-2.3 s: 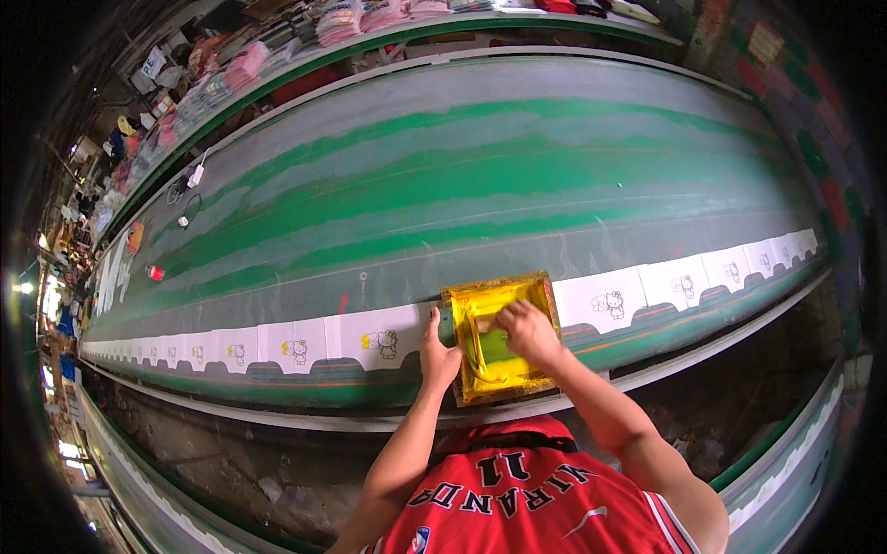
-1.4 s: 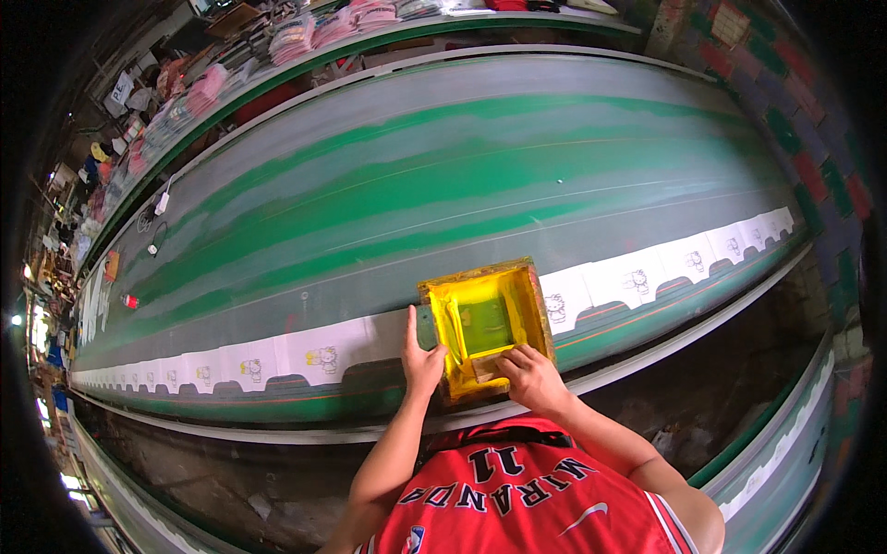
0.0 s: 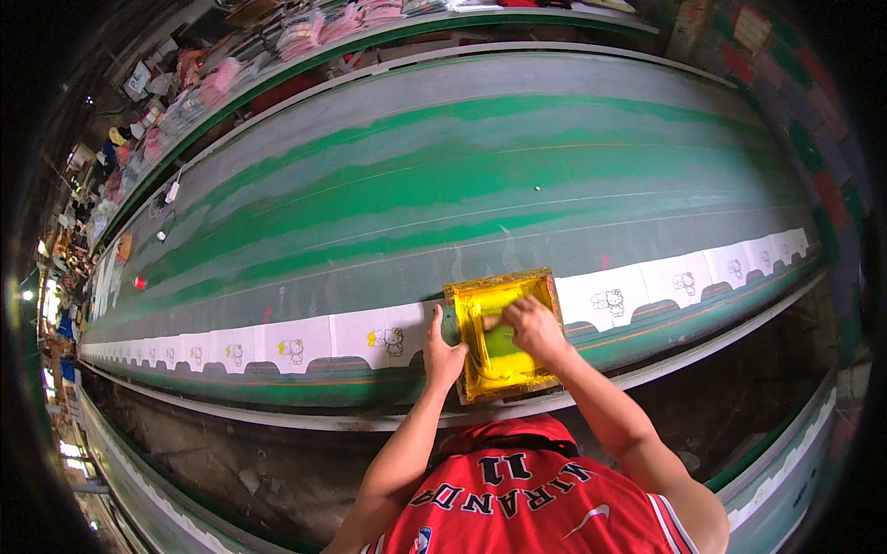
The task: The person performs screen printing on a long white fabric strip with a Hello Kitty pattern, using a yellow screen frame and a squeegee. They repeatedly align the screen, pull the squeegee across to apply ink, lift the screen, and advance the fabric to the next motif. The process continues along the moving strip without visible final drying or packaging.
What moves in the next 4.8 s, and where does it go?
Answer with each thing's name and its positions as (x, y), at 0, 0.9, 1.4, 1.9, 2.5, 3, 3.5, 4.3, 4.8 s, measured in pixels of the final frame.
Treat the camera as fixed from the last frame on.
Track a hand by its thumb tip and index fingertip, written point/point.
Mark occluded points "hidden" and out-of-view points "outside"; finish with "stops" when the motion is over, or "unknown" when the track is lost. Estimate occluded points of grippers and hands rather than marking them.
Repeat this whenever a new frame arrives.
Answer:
yellow-inked wooden screen frame: (506, 337) (605, 314) (601, 315) (601, 316) (603, 313) (675, 293) (675, 298) (675, 298) (714, 281)
wooden squeegee: (500, 320) (610, 340) (616, 340) (606, 320) (612, 344) (679, 320) (691, 318) (684, 314) (720, 304)
left hand: (463, 344)/(438, 304) (563, 327)/(537, 287) (563, 325)/(540, 287) (563, 326)/(539, 289) (565, 327)/(542, 288) (641, 306)/(623, 268) (647, 306)/(629, 271) (647, 307)/(628, 274) (686, 293)/(673, 261)
right hand: (517, 329)/(510, 323) (621, 349)/(617, 339) (629, 350)/(625, 342) (618, 331)/(615, 325) (626, 355)/(620, 345) (688, 328)/(685, 319) (699, 327)/(697, 320) (693, 319)/(690, 314) (727, 311)/(725, 303)

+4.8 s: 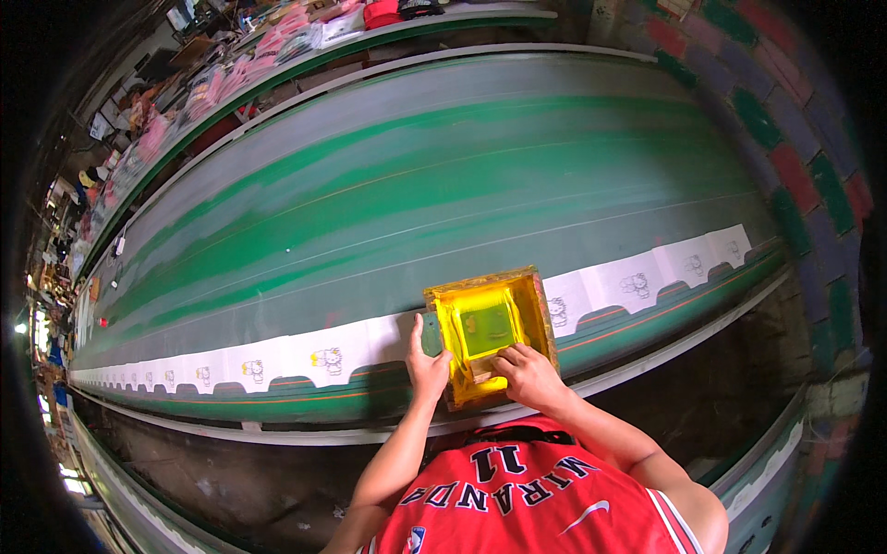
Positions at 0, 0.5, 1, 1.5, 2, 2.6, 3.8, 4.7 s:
yellow-inked wooden screen frame: (489, 335) (542, 325) (544, 325) (547, 327) (556, 319) (627, 299) (625, 301) (684, 279)
wooden squeegee: (489, 367) (551, 351) (557, 364) (534, 292) (559, 348) (640, 321) (637, 323) (696, 298)
left hand: (445, 349)/(417, 313) (501, 338)/(473, 304) (502, 339)/(476, 304) (506, 340)/(478, 306) (514, 336)/(487, 300) (595, 313)/(570, 280) (594, 317)/(569, 286) (663, 288)/(643, 260)
right hand: (507, 376)/(499, 366) (566, 359)/(560, 352) (571, 371)/(566, 363) (546, 297)/(542, 295) (579, 358)/(569, 344) (651, 327)/(647, 318) (647, 327)/(643, 319) (704, 307)/(701, 294)

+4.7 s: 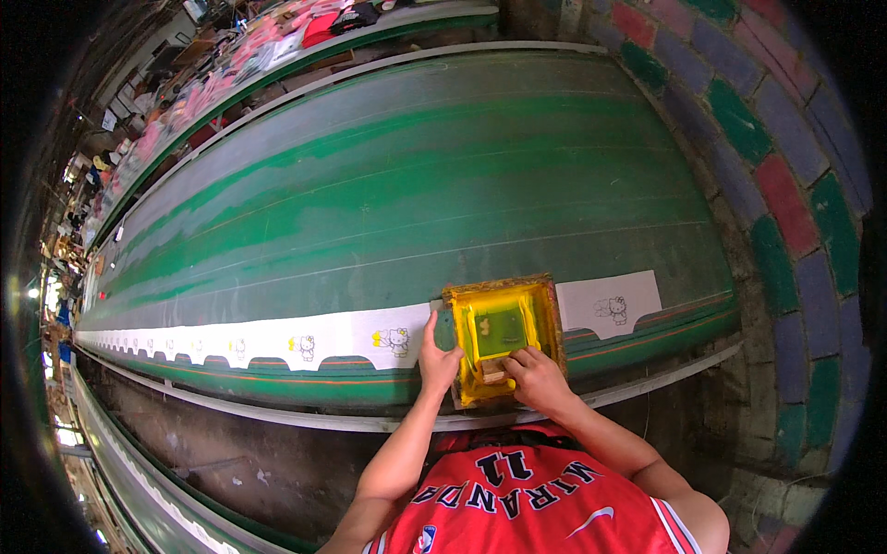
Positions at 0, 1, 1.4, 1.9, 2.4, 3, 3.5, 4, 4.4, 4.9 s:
yellow-inked wooden screen frame: (503, 339) (504, 339) (514, 336) (607, 321) (604, 323) (603, 324) (607, 321) (607, 322) (603, 323) (629, 308)
wooden squeegee: (500, 370) (499, 339) (515, 371) (608, 351) (612, 350) (613, 338) (603, 353) (604, 330) (611, 368) (637, 359)
left hand: (458, 347)/(433, 309) (462, 349)/(436, 310) (469, 348)/(436, 307) (564, 333)/(542, 292) (564, 332)/(549, 294) (562, 331)/(548, 296) (564, 317)/(550, 296) (569, 321)/(550, 296) (566, 331)/(547, 294) (595, 321)/(578, 283)
right hand: (517, 383)/(507, 366) (516, 349)/(507, 336) (534, 386)/(524, 366) (620, 369)/(614, 344) (624, 368)/(620, 344) (626, 348)/(619, 332) (619, 348)/(609, 339) (618, 337)/(613, 326) (623, 381)/(620, 359) (677, 319)/(672, 312)

